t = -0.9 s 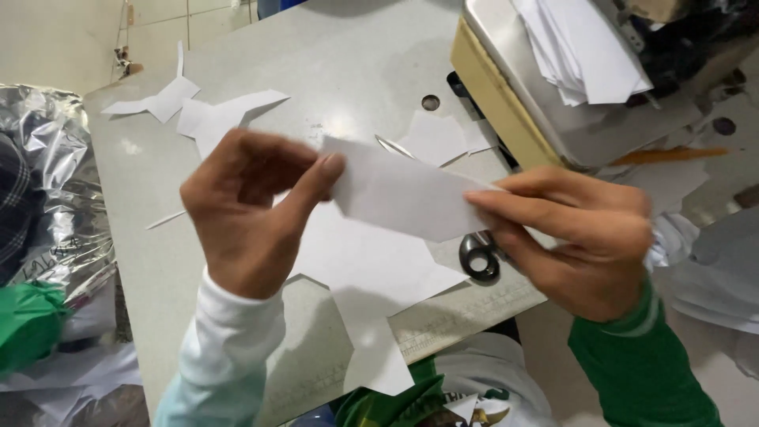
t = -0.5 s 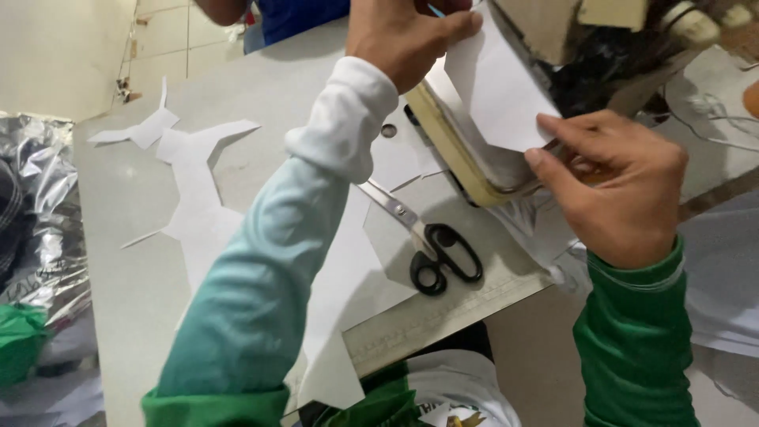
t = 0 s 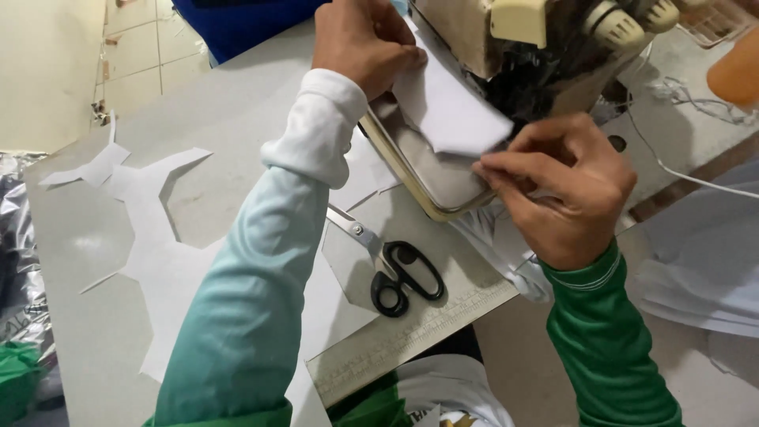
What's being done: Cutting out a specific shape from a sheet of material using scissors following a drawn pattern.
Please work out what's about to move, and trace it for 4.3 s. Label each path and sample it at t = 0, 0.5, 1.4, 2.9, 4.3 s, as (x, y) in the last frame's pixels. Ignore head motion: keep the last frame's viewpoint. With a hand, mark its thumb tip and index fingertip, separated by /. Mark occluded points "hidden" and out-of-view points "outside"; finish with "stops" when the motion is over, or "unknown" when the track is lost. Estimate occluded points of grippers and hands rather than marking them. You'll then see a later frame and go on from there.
small white paper cutout: (448, 103) (452, 109) (425, 98) hidden hidden
black-handled scissors: (376, 248) (376, 248) (376, 248) (370, 238) (389, 369)
large irregular white paper sheet: (190, 282) (190, 282) (190, 282) (210, 270) (235, 307)
left hand: (415, 57)/(408, 45) (421, 38)/(413, 22) (214, 255)/(225, 260) (193, 312)/(178, 278) (273, 387)/(234, 318)
right hand: (477, 152)/(493, 144) (450, 165)/(469, 137) (363, 334)/(384, 298) (391, 280)/(383, 258) (407, 422)/(412, 355)

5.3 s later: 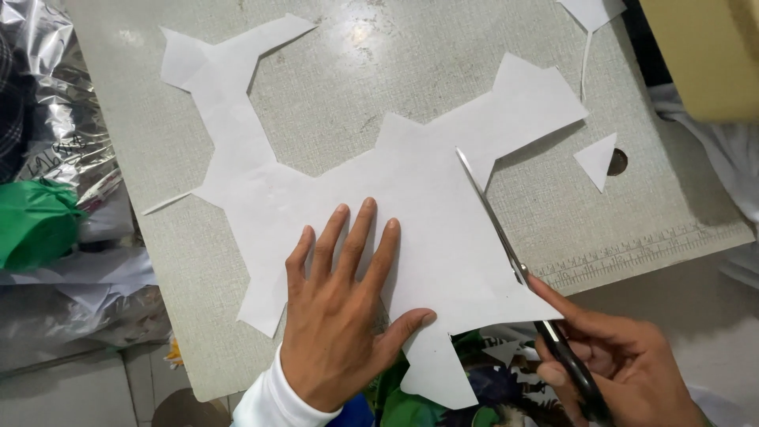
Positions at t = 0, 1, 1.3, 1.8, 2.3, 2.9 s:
black-handled scissors: (524, 281) (518, 273) (538, 266) (552, 304) (535, 298) (549, 318)
large irregular white paper sheet: (362, 199) (359, 214) (313, 177) (306, 174) (314, 180) (326, 189)
left hand: (437, 312)/(395, 224) (440, 335)/(402, 244) (320, 301)/(356, 218) (337, 271)/(304, 203) (356, 316)/(315, 203) (383, 318)/(338, 226)
right hand: (537, 356)/(533, 277) (528, 348)/(523, 262) (561, 339)/(552, 256) (621, 376)/(582, 315) (611, 377)/(565, 302) (612, 385)/(568, 315)

